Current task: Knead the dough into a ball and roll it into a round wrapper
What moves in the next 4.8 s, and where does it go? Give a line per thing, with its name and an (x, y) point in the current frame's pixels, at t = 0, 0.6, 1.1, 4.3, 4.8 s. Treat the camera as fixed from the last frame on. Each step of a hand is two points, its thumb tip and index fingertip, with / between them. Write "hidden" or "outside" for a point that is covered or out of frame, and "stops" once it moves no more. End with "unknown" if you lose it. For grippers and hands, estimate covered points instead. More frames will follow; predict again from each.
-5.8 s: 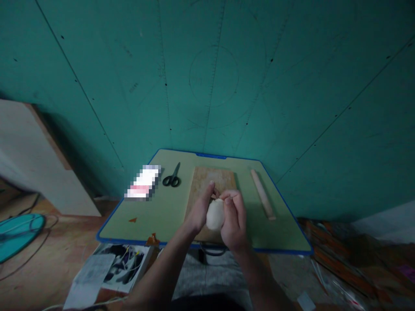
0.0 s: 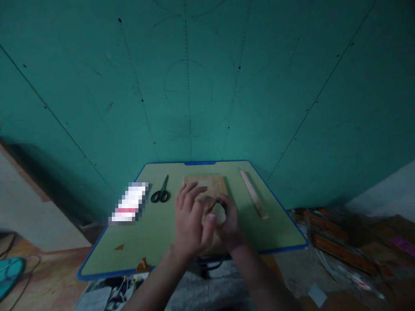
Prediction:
white dough: (219, 213) (209, 198) (211, 201) (208, 204) (208, 204)
wooden rolling pin: (253, 194) (253, 194) (253, 194) (256, 191) (228, 189)
left hand: (212, 211)/(216, 201) (215, 205)/(210, 190) (213, 208)/(211, 198) unknown
right hand: (222, 194)/(214, 207) (215, 191)/(209, 188) (216, 175)/(211, 179) (256, 196)/(261, 199) (243, 193)/(242, 190)

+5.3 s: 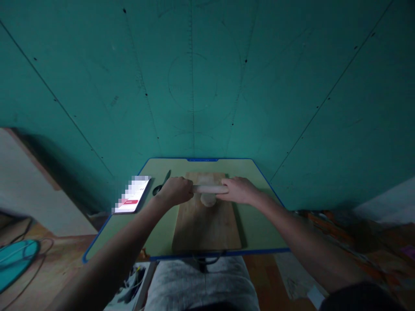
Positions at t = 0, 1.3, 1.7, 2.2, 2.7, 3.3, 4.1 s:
wooden rolling pin: (209, 189) (207, 198) (205, 198) (206, 199) (207, 196) (208, 198) (207, 201)
left hand: (189, 191)/(188, 190) (191, 198)/(186, 199) (189, 200)/(185, 201) (188, 202)/(185, 203) (195, 196)/(198, 188) (193, 200)/(197, 192) (189, 200)/(187, 201)
right hand: (219, 195)/(224, 191) (222, 192)/(223, 198) (219, 189)/(222, 196) (219, 190)/(221, 197) (216, 192)/(218, 188) (216, 194)/(217, 194) (221, 194)/(224, 200)

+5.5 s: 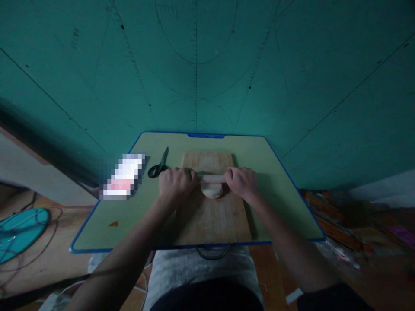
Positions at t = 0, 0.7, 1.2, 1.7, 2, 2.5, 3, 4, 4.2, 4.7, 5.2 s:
wooden rolling pin: (211, 179) (211, 187) (211, 188) (211, 174) (209, 180) (211, 169) (210, 177) (211, 180) (210, 175) (210, 176) (210, 186)
left hand: (190, 175)/(185, 180) (190, 181)/(185, 186) (189, 183)/(187, 188) (189, 172)/(188, 175) (189, 177)/(188, 178) (190, 168)/(189, 169) (188, 172)/(184, 178) (203, 180)/(202, 177) (201, 168)/(198, 167) (200, 167)/(196, 162) (202, 187)/(199, 176)
right hand: (229, 169)/(229, 175) (229, 177)/(231, 183) (229, 180)/(230, 186) (228, 166)/(230, 171) (228, 178)/(226, 177) (229, 169)/(227, 171) (227, 169)/(228, 175) (222, 172)/(222, 163) (220, 164)/(218, 156) (219, 166)/(218, 160) (224, 181)/(220, 172)

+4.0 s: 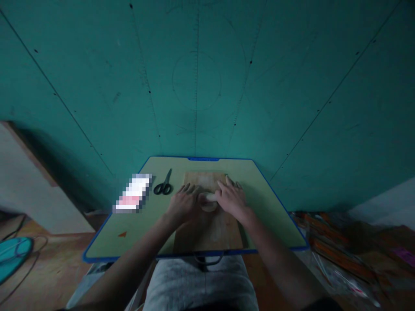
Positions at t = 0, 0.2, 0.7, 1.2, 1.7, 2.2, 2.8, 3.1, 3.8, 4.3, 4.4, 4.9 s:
white dough: (209, 204) (209, 204) (209, 204) (209, 204) (209, 204) (209, 204) (209, 204) (209, 204) (209, 204) (209, 204) (209, 204) (209, 194)
wooden rolling pin: (209, 197) (208, 192) (208, 194) (208, 202) (208, 208) (208, 198) (207, 211) (207, 218) (207, 213) (208, 213) (208, 212) (208, 208)
left hand: (202, 196)/(201, 194) (201, 186)/(198, 186) (200, 186)/(196, 181) (201, 202)/(198, 192) (200, 219)/(198, 201) (200, 195)/(194, 186) (200, 228)/(195, 205) (195, 241)/(197, 219) (204, 218)/(198, 200) (205, 209)/(199, 197) (204, 206)/(198, 198) (201, 198)/(197, 206)
right hand: (218, 189)/(218, 182) (216, 183)/(215, 177) (216, 184)/(215, 180) (220, 197)/(216, 189) (220, 208)/(216, 195) (216, 190)/(215, 186) (216, 218)/(217, 199) (221, 231)/(219, 211) (216, 217)/(216, 200) (217, 208)/(219, 205) (218, 203)/(220, 204) (217, 188)/(220, 198)

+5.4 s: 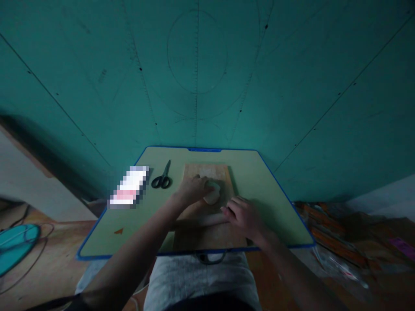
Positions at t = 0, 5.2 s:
white dough: (212, 194) (208, 206)
wooden rolling pin: (210, 219) (212, 195)
left hand: (210, 187)/(206, 183) (191, 188)/(189, 194)
right hand: (222, 206)/(228, 214) (165, 270)/(144, 283)

